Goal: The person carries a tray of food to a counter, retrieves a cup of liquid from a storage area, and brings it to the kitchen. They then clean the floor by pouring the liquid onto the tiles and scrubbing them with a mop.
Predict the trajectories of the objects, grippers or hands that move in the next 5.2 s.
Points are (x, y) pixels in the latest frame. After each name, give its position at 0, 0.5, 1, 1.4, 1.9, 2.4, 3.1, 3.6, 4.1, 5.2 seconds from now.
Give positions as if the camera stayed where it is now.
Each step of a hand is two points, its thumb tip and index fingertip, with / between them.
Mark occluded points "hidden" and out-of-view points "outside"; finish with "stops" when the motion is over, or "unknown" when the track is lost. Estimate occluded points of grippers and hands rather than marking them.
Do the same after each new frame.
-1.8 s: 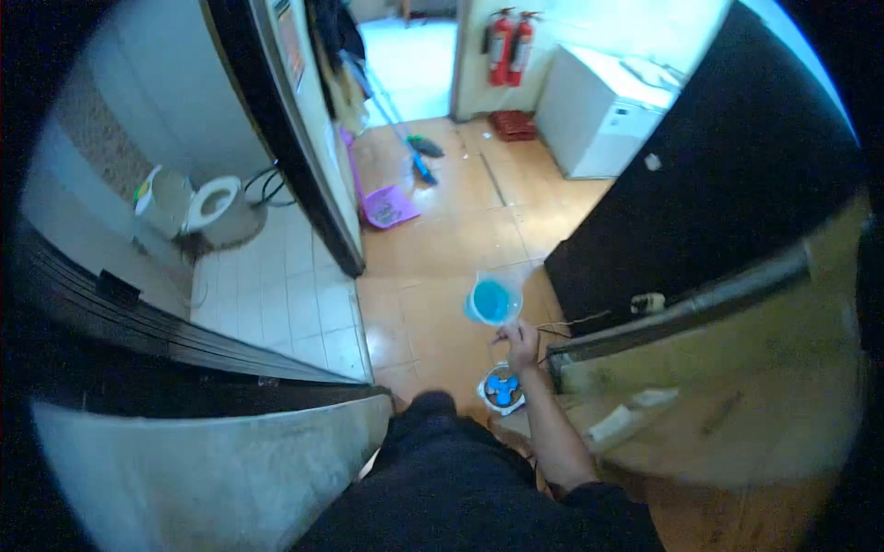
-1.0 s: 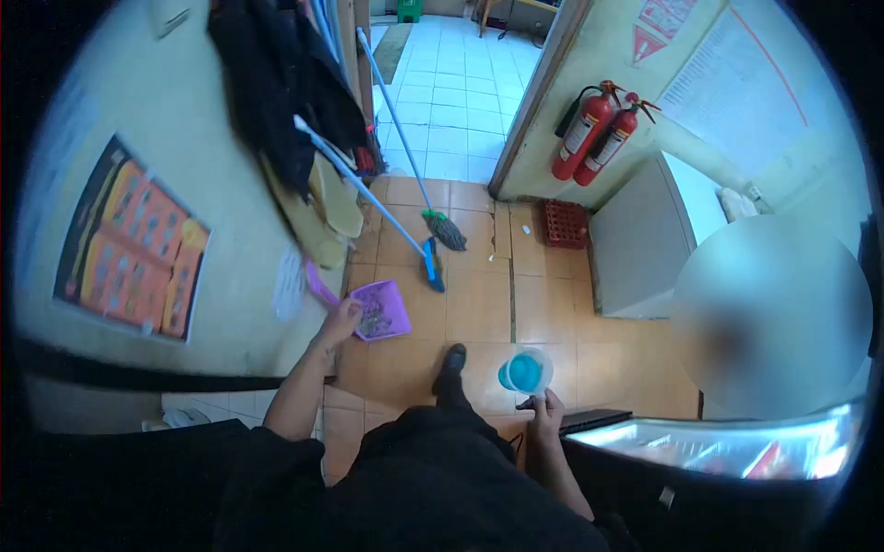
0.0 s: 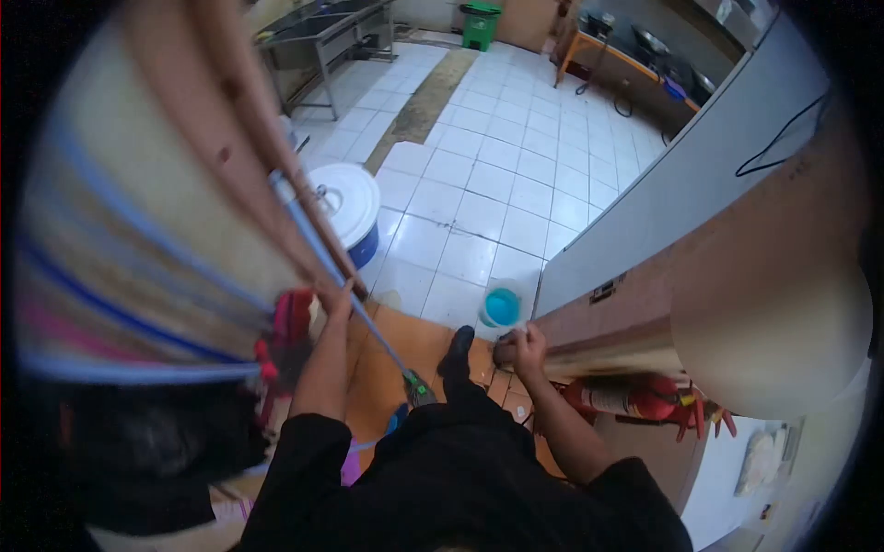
clear measuring cup of blue liquid: (501, 306) (521, 113) (595, 109) (636, 119) (675, 130) (713, 164) (744, 202) (741, 207) (729, 164) (715, 127)
string mop with light blue handle and green clip: (354, 299) (335, 327) (410, 172) (469, 113) (541, 98) (599, 114) (648, 141) (654, 142) (641, 133) (634, 126)
left hand: (347, 280)/(320, 277) (373, 263)/(374, 268) (459, 133)/(459, 134) (517, 87)/(516, 88) (584, 83)/(581, 82) (640, 107)/(637, 106) (686, 139)/(685, 138) (694, 142)/(691, 142) (681, 127)/(679, 127) (668, 112)/(667, 113)
right hand: (515, 328)/(513, 333) (522, 135)/(519, 144) (594, 126)/(590, 129) (634, 128)/(630, 133) (675, 137)/(670, 139) (715, 170)/(711, 173) (745, 205)/(742, 207) (741, 210)/(738, 212) (729, 168)/(728, 172) (717, 130)/(717, 136)

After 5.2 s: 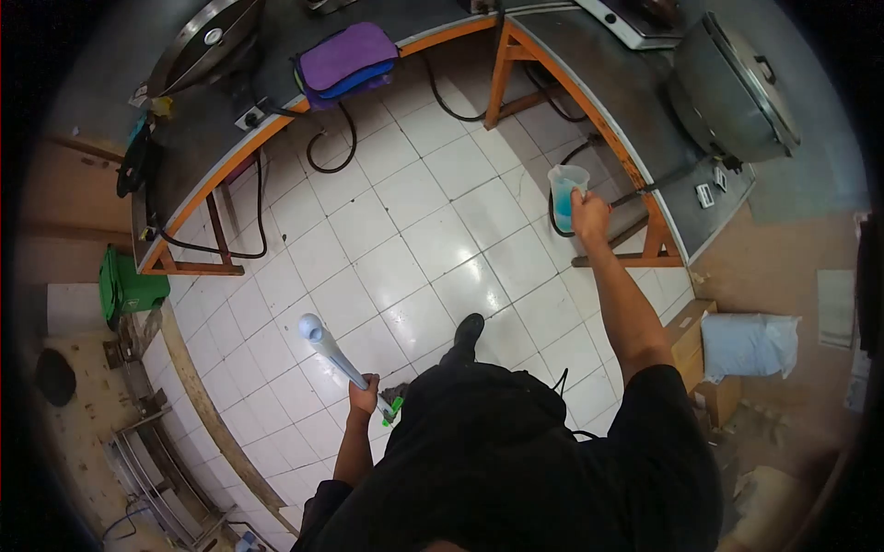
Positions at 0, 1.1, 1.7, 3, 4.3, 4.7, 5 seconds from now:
clear measuring cup of blue liquid: (565, 193) (636, 356) outside outside stops
string mop with light blue handle and green clip: (362, 384) (427, 377) (575, 455) (694, 471) (684, 460) (696, 459) (701, 427)
left hand: (377, 375)/(376, 387) (442, 382)/(435, 392) (575, 463)/(567, 461) (666, 454)/(669, 451) (660, 456)/(661, 453) (681, 473)/(680, 471) (682, 416)/(680, 414)
right hand: (576, 188)/(583, 200) (643, 379)/(635, 376) outside (716, 524)/(711, 524) (705, 497)/(702, 498) (725, 519)/(718, 520) (719, 482)/(712, 483)

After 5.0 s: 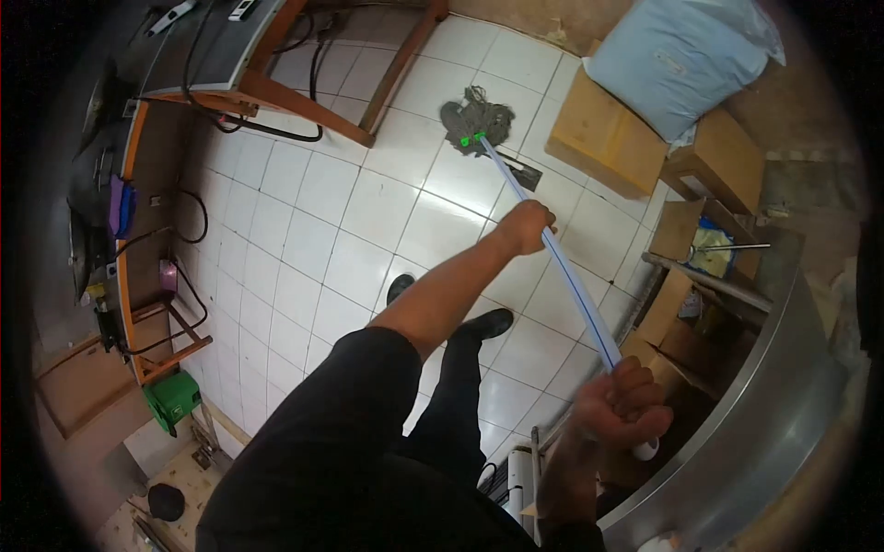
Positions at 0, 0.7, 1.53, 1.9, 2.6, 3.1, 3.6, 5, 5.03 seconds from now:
string mop with light blue handle and green clip: (546, 236) (388, 292) (227, 188) (204, 232) (154, 167) (160, 158) (150, 172) (166, 189) (166, 193)
left hand: (546, 231)/(538, 228) (421, 299)/(422, 294) (274, 198)/(274, 194) (264, 250)/(268, 245) (193, 172)/(194, 171) (191, 164)/(192, 161) (177, 173)/(177, 171) (198, 208)/(200, 209) (200, 210)/(203, 211)
right hand: (663, 412)/(631, 415) (494, 447)/(481, 436) (163, 250)/(172, 263) (90, 292)/(101, 308) (79, 196)/(84, 204) (88, 175)/(92, 181) (124, 179)/(125, 182) (78, 235)/(84, 240) (79, 237)/(86, 241)

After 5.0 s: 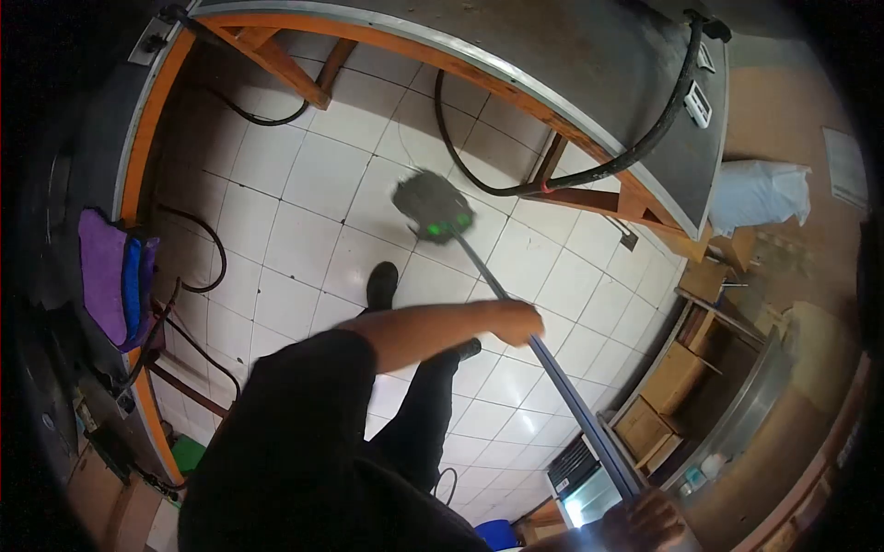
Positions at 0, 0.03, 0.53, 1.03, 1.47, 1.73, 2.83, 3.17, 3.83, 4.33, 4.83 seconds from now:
string mop with light blue handle and green clip: (526, 331) (539, 342) (460, 309) (407, 367) (410, 390) (325, 382) (415, 466) (408, 427) (600, 464) (619, 438) (674, 452)
left hand: (522, 337)/(526, 338) (530, 340)/(534, 341) (450, 309)/(456, 302) (402, 341)/(411, 336) (416, 362)/(416, 358) (343, 355)/(343, 349) (442, 435)/(438, 432) (388, 392)/(393, 387) (576, 449)/(579, 444) (587, 421)/(593, 416) (658, 448)/(661, 445)
right hand: (658, 540)/(634, 538) (654, 539)/(632, 536) (637, 485)/(611, 486) (532, 479)/(528, 482) (520, 510)/(511, 505) (403, 503)/(412, 501) outside (499, 515)/(493, 514) (653, 525)/(645, 530) (659, 481)/(653, 481) (707, 501)/(701, 503)

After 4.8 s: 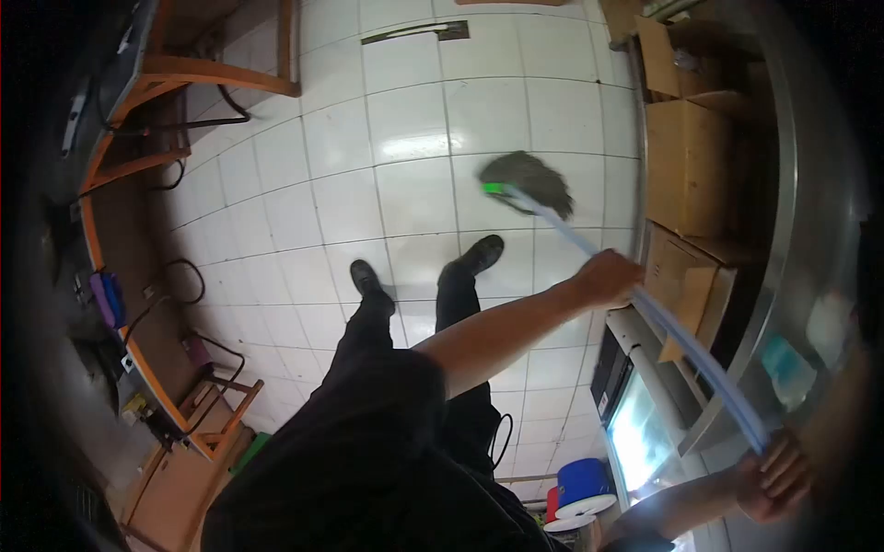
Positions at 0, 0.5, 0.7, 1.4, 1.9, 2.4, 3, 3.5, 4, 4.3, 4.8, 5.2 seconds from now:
string mop with light blue handle and green clip: (628, 286) (546, 241) (662, 257) (662, 261) (647, 304) (628, 333) (468, 418) (605, 447) (534, 404) (650, 425) (583, 416) (408, 407)
left hand: (617, 291)/(623, 282) (524, 246)/(530, 230) (648, 268)/(654, 260) (635, 261)/(640, 248) (627, 307)/(631, 299) (607, 315)/(610, 308) (482, 378)/(485, 370) (610, 406)/(617, 401) (518, 368)/(518, 363) (636, 389)/(640, 382) (573, 389)/(572, 379) (408, 409)/(404, 403)
right hand: (783, 489)/(765, 491) (725, 381)/(714, 382) unknown

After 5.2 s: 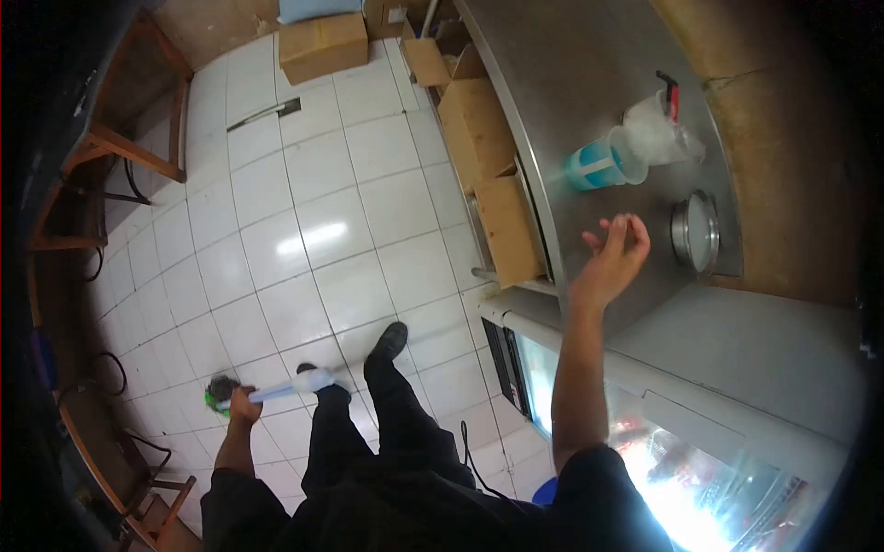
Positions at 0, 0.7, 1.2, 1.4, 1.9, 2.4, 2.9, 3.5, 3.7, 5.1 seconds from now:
clear measuring cup of blue liquid: (605, 163) (583, 163) (215, 367) (163, 398) (113, 408) (85, 412) (77, 438) hidden hidden hidden
string mop with light blue handle and green clip: (258, 396) (251, 517) (256, 549) outside outside (184, 540) (164, 545) (147, 524) (140, 515) (103, 405)
left hand: (257, 397)/(254, 393) (256, 511)/(259, 509) (258, 541)/(264, 545) (245, 548)/outside (211, 542)/(217, 547) (179, 530)/(184, 534) (158, 535)/(163, 541) (145, 522)/(147, 521) (137, 513)/(139, 512) (131, 402)/(134, 404)
right hand: (604, 220)/(611, 212) (586, 182)/(571, 177) (217, 383)/(221, 376) (163, 405)/(171, 405) (109, 407)/(116, 404) (81, 412)/(86, 410) (72, 438)/(76, 437) unknown

